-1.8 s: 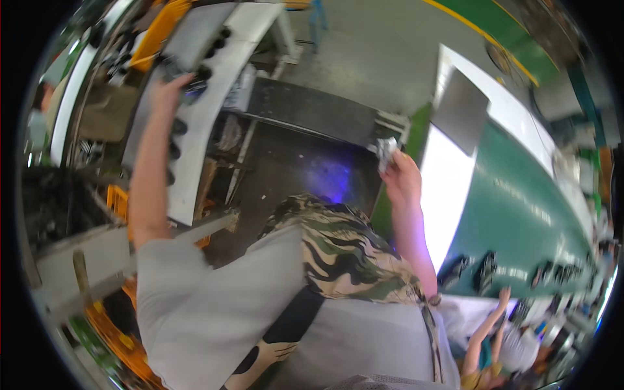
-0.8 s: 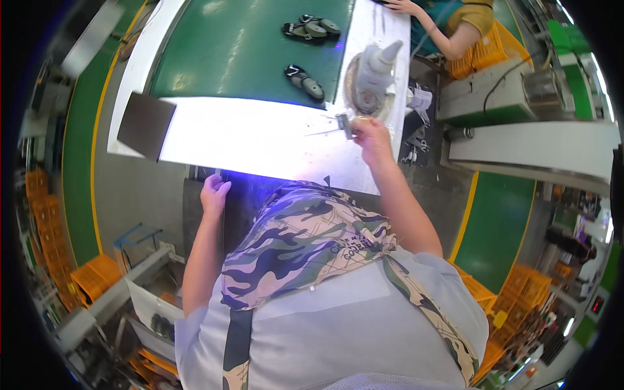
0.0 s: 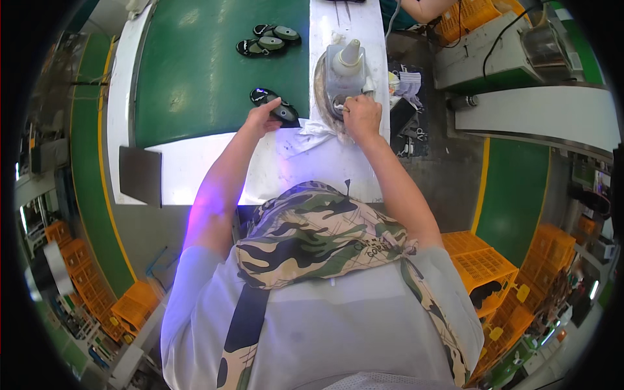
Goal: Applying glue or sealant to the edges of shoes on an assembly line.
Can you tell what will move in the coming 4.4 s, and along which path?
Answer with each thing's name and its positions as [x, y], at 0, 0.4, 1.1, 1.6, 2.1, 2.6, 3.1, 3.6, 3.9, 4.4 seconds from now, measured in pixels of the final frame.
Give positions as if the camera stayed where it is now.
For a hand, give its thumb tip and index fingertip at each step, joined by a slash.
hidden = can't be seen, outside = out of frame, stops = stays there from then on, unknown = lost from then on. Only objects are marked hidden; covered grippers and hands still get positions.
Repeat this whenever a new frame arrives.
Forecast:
cloth-tipped applicator brush: [342, 107] [343, 107] [361, 112] [289, 103] [273, 129] [249, 142] [213, 216] [206, 264] [196, 270] [199, 276]
glossy black shoe: [274, 104] [274, 103] [248, 110] [257, 158] [257, 162] [258, 192] [221, 247] [199, 285] [197, 302] [196, 313]
left hand: [279, 100]/[275, 110] [280, 106]/[279, 108] [272, 128]/[256, 101] [265, 145]/[250, 132] [259, 155]/[246, 139] [271, 210]/[259, 177] [231, 249]/[228, 222] [204, 278]/[200, 265] [202, 299]/[193, 283] [206, 305]/[192, 298]
right hand: [348, 109]/[348, 108] [349, 112]/[348, 111] [364, 112]/[369, 113] [289, 106]/[297, 96] [275, 133]/[282, 120] [253, 145]/[259, 134] [218, 214]/[218, 207] [210, 262]/[205, 256] [201, 271]/[197, 265] [200, 276]/[198, 270]

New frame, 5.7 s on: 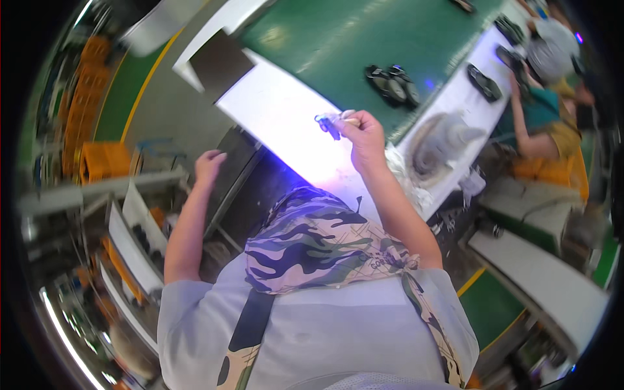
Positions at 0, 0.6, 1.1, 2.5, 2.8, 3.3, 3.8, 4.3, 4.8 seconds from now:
cloth-tipped applicator brush: [332, 123] [413, 206] [424, 165] [371, 100] [360, 98] [325, 122] [317, 138] [324, 145] [290, 131]
glossy black shoe: [384, 86] [381, 88] [368, 70] [336, 115] [321, 132] [301, 127] [291, 137] [286, 139] [241, 140]
left hand: [223, 156]/[219, 152] [400, 88]/[388, 101] [354, 90]/[371, 82] [323, 132]/[332, 110] [309, 154]/[319, 131] [298, 143]/[311, 124] [293, 145]/[302, 130] [287, 141]/[294, 129] [239, 144]/[248, 126]
right hand: [338, 123]/[347, 122] [420, 207]/[421, 211] [428, 166]/[429, 169] [369, 105]/[382, 103] [363, 102]/[375, 101] [329, 125]/[338, 120] [323, 141]/[330, 134] [329, 150]/[337, 141] [291, 128]/[299, 122]

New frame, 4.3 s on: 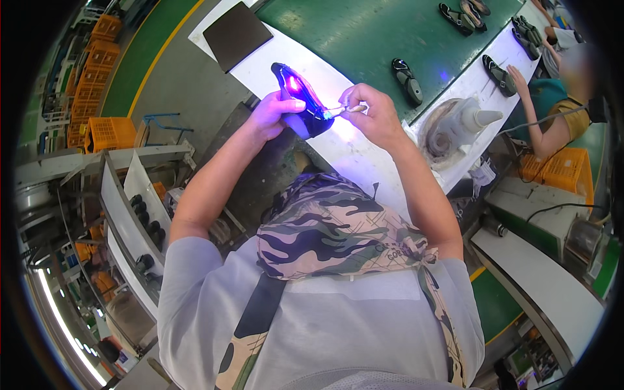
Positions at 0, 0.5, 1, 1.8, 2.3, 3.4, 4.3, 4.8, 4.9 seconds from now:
cloth-tipped applicator brush: [340, 110] [305, 94] [238, 103] [284, 106] [426, 150] [381, 61] [264, 61] [247, 82] [247, 89]
glossy black shoe: [301, 101] [257, 100] [187, 120] hidden hidden hidden hidden hidden hidden
glossy black shoe: [408, 81] [408, 81] [408, 81] [408, 81] [396, 91] [327, 95] [260, 103] [241, 112] [239, 110]
left hand: [302, 105]/[309, 95] [251, 104]/[261, 88] [198, 125]/[189, 110] [122, 197]/[112, 200] [408, 92]/[394, 96] [332, 84]/[336, 67] [250, 131]/[257, 98] [239, 127]/[248, 108] [235, 121]/[245, 105]
right hand: [345, 115]/[354, 107] [307, 91]/[316, 86] [239, 99]/[243, 94] [287, 100]/[291, 100] [428, 149]/[432, 151] [380, 63]/[391, 60] [266, 65]/[276, 58] [252, 83]/[258, 75] [251, 91]/[256, 83]

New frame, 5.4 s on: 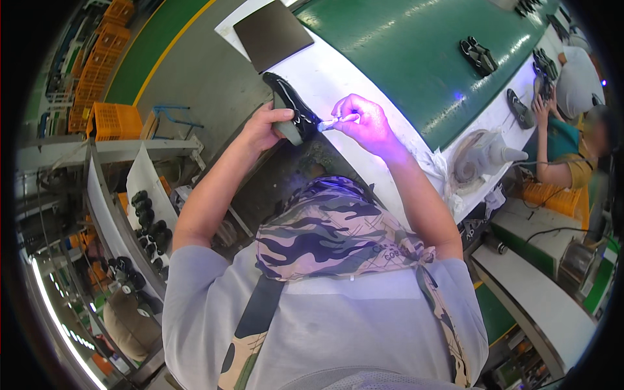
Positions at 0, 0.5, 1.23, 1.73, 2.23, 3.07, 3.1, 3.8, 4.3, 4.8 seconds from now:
cloth-tipped applicator brush: [334, 122] [363, 112] [379, 112] [458, 155] [471, 189] [340, 71] [344, 69] [423, 55] [425, 54] [337, 85]
glossy black shoe: [293, 109] [318, 107] [350, 97] [415, 107] [436, 118] [175, 148] [187, 138] [414, 122] [237, 95] [60, 198]
left hand: [293, 115]/[299, 104] [288, 101]/[308, 84] [331, 101]/[336, 81] [381, 81]/[397, 80] [407, 89]/[424, 88] [191, 117]/[208, 97] [199, 112]/[217, 92] [369, 90]/[387, 82] [284, 86]/[297, 72] [57, 187]/[58, 190]
right hand: [337, 126]/[347, 121] [366, 110]/[378, 108] [385, 109]/[391, 106] [465, 156]/[467, 156] [476, 197]/[478, 195] [347, 70]/[357, 69] [348, 65]/[360, 63] [421, 62]/[437, 67] [424, 55]/[436, 53] [341, 84]/[350, 83]

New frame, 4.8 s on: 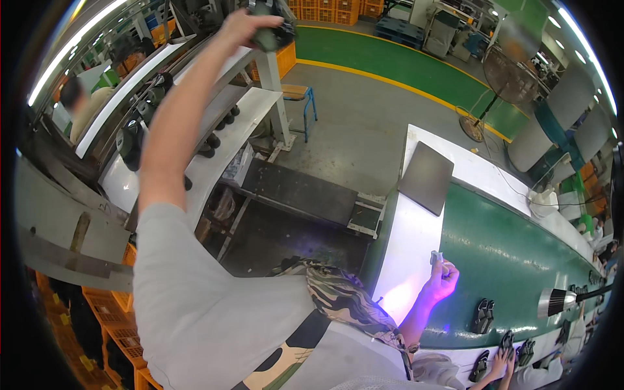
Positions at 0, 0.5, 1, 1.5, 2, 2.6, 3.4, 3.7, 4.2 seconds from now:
cloth-tipped applicator brush: [437, 260] [438, 300] [406, 378] [418, 370] [416, 368] [413, 372] [399, 381] [408, 374] [490, 323]
glossy black shoe: [479, 317] [479, 317] [479, 317] [479, 317] [479, 317] [476, 318] [482, 326] [493, 320] [492, 314]
left hand: [278, 21]/[266, 19] [260, 23]/[257, 7] [377, 280]/[390, 267] [376, 285]/[388, 273] [420, 288]/[419, 281] [482, 317]/[465, 312] [469, 313]/[470, 317] [468, 321]/[480, 317] [477, 298]/[490, 300]
right hand: [438, 262]/[442, 267] [439, 298]/[442, 304] [409, 377]/[405, 380] [415, 373]/[416, 375] [414, 371]/[416, 371] [408, 376]/[411, 375] [402, 383]/[398, 384] [412, 376]/[408, 379] [489, 326]/[490, 332]

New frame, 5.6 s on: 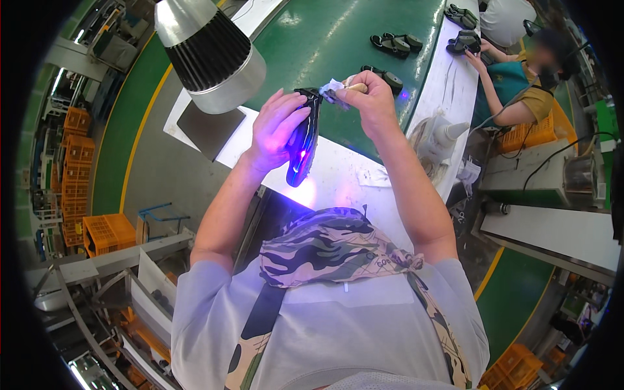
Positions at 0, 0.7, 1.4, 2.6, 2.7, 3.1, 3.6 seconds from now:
cloth-tipped applicator brush: [339, 91] [341, 114] [335, 116] [335, 161] [337, 164] [348, 182] [343, 196]
glossy black shoe: [302, 136] [316, 127] [312, 157] [314, 170] [317, 174] [330, 194] [321, 216]
left hand: [305, 127]/[307, 108] [309, 123]/[311, 100] [304, 179]/[310, 150] [305, 154]/[316, 152] [307, 157]/[318, 157] [314, 169]/[328, 172] [298, 192]/[320, 187]
right hand: [340, 91]/[349, 87] [343, 118]/[355, 113] [337, 119]/[351, 116] [337, 164]/[348, 158] [341, 168]/[351, 161] [352, 185]/[364, 178] [349, 198]/[358, 191]

